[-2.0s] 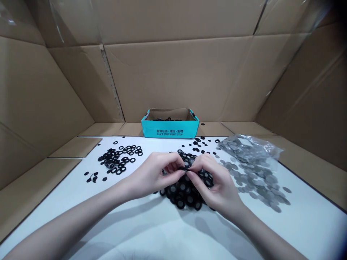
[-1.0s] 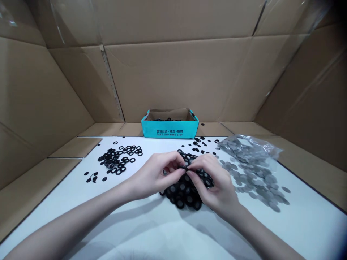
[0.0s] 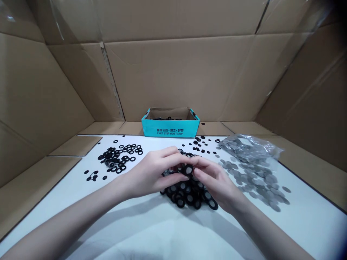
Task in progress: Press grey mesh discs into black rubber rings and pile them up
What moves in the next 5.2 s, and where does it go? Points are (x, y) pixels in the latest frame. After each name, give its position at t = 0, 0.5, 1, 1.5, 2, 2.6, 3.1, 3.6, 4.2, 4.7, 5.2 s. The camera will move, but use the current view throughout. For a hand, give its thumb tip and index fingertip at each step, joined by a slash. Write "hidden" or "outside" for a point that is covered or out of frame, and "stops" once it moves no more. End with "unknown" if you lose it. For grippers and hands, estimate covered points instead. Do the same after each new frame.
black rubber ring with grey mesh disc: (189, 170) (185, 177) (187, 175) (186, 171) (186, 174) (187, 174) (186, 178) (188, 169) (189, 171) (184, 177) (187, 170)
left hand: (186, 175)/(195, 167) (183, 178)/(196, 177) (185, 174)/(192, 172) (185, 174)/(177, 183) (185, 175)/(181, 176) (186, 181)/(194, 172) (183, 175)/(193, 176) (185, 171)/(181, 178) (187, 176)/(180, 179) (179, 176)/(179, 185) (190, 177)/(185, 167)
right hand: (191, 169)/(185, 171) (184, 177)/(186, 181) (186, 174)/(185, 179) (188, 172)/(189, 176) (186, 174)/(187, 178) (185, 173)/(186, 179) (185, 177)/(188, 182) (190, 170)/(191, 173) (188, 171)/(190, 175) (186, 180)/(190, 186) (187, 170)/(188, 174)

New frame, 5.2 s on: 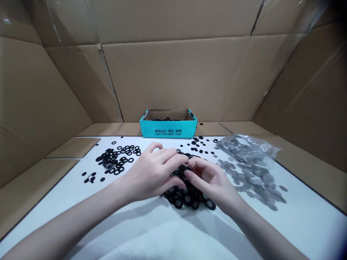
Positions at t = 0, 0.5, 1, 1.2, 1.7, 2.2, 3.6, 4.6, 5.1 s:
black rubber ring with grey mesh disc: (184, 170) (183, 178) (184, 171) (188, 164) hidden hidden hidden hidden hidden
black rubber ring: hidden hidden hidden hidden hidden hidden (111, 148) (183, 169) (184, 173)
left hand: (187, 177)/(182, 168) (174, 169)/(190, 174) (175, 170)/(186, 164) (161, 150)/(165, 140) (132, 143)/(133, 142) (116, 155)/(117, 152) (113, 150)/(112, 152) (187, 171)/(182, 173) (183, 171)/(182, 175)
right hand: (184, 171)/(185, 175) (180, 174)/(185, 181) (183, 172)/(183, 176) (188, 165)/(188, 164) (185, 165)/(177, 157) (186, 164)/(182, 152) (217, 161)/(215, 161) (188, 173)/(187, 167) (188, 173)/(191, 180)

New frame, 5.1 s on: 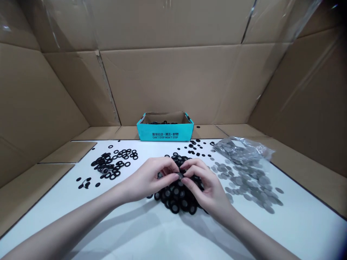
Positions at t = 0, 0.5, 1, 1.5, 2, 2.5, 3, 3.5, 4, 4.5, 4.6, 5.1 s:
black rubber ring: (180, 176) (178, 180) (180, 176) (181, 180) (183, 177) (180, 179) (181, 180) (182, 179) (185, 179) (186, 182) (186, 182) (183, 186)
grey mesh disc: (181, 176) (178, 180) (180, 176) (181, 180) (183, 177) (180, 179) (181, 180) (182, 179) (185, 179) (186, 182) (186, 182) (183, 186)
left hand: (178, 175)/(178, 179) (174, 181)/(172, 185) (178, 178)/(178, 181) (177, 182)/(177, 186) (180, 178)/(180, 183) (177, 182)/(178, 186) (177, 183)/(177, 186) (179, 181)/(178, 185) (190, 191)/(188, 179) (184, 185)/(192, 177) (185, 188)/(194, 176) (179, 186)/(191, 186)
right hand: (184, 176)/(187, 184) (184, 179)/(188, 187) (186, 175)/(184, 178) (187, 176)/(189, 185) (188, 175)/(189, 183) (185, 177)/(185, 181) (186, 178)/(188, 186) (187, 177)/(187, 184) (188, 174)/(191, 184) (187, 180)/(179, 182) (185, 181)/(178, 181) (183, 187)/(185, 191)

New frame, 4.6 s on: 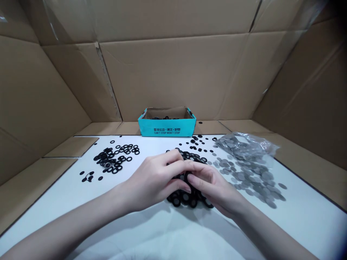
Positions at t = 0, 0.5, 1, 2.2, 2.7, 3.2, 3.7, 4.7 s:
black rubber ring: hidden hidden hidden hidden hidden hidden (110, 147) (176, 161)
grey mesh disc: hidden hidden hidden hidden hidden hidden (234, 159) (183, 162)
left hand: (187, 182)/(196, 170) (180, 180)/(192, 180) (175, 175)/(190, 166) (111, 155)/(110, 152) (104, 157)/(108, 151) (101, 153)/(101, 153) (109, 146)/(110, 149) (179, 160)/(174, 161)
right hand: (186, 175)/(179, 175) (184, 181)/(186, 185) (186, 171)/(187, 175) (236, 156)/(245, 169) (226, 165)/(223, 163) (237, 161)/(229, 156) (236, 162)/(230, 160) (185, 159)/(188, 155)

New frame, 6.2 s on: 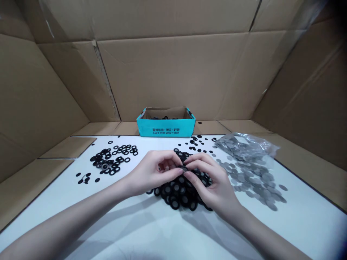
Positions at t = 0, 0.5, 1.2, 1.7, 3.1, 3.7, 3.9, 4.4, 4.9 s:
black rubber ring: (184, 169) (185, 170) (183, 174) (181, 173) (184, 173) (182, 172) (184, 172) (181, 176) (185, 172)
grey mesh disc: (184, 169) (185, 170) (183, 174) (181, 173) (184, 173) (182, 172) (184, 172) (181, 176) (185, 172)
left hand: (183, 170)/(182, 172) (183, 169)/(181, 174) (178, 172)/(178, 176) (176, 173)/(176, 176) (180, 173)/(180, 177) (179, 172)/(181, 176) (180, 171)/(181, 176) (176, 176)/(178, 180) (181, 174)/(182, 177)
right hand: (187, 169)/(186, 174) (184, 172)/(184, 174) (186, 174)/(194, 183) (185, 173)/(185, 177) (189, 170)/(191, 179) (188, 170)/(186, 173) (190, 171)/(191, 179) (187, 172)/(185, 176) (190, 171)/(191, 178)

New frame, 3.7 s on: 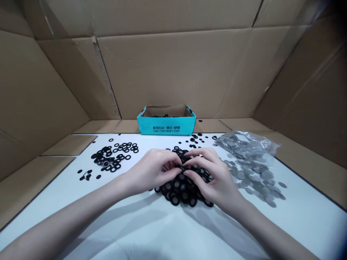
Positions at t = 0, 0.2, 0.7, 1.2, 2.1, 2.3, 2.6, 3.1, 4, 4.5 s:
black rubber ring: (182, 169) (184, 169) (181, 173) (185, 169) (188, 174) (188, 174) (186, 177) (184, 177) (182, 177) (188, 165)
grey mesh disc: (182, 169) (184, 169) (181, 173) (185, 169) (188, 174) (188, 174) (186, 177) (184, 177) (182, 177) (188, 165)
left hand: (179, 169)/(181, 173) (180, 168)/(181, 172) (177, 173)/(179, 176) (181, 171)/(182, 173) (186, 175)/(192, 170) (190, 183)/(194, 168) (184, 174)/(189, 174) (181, 173)/(185, 176) (181, 174)/(186, 173) (160, 160)/(169, 150)
right hand: (189, 167)/(187, 170) (190, 167)/(191, 175) (187, 169)/(185, 172) (190, 168)/(191, 175) (188, 171)/(181, 174) (184, 173)/(182, 175) (184, 175)/(185, 183) (183, 177)/(185, 183) (182, 176)/(186, 180) (187, 167)/(187, 169)

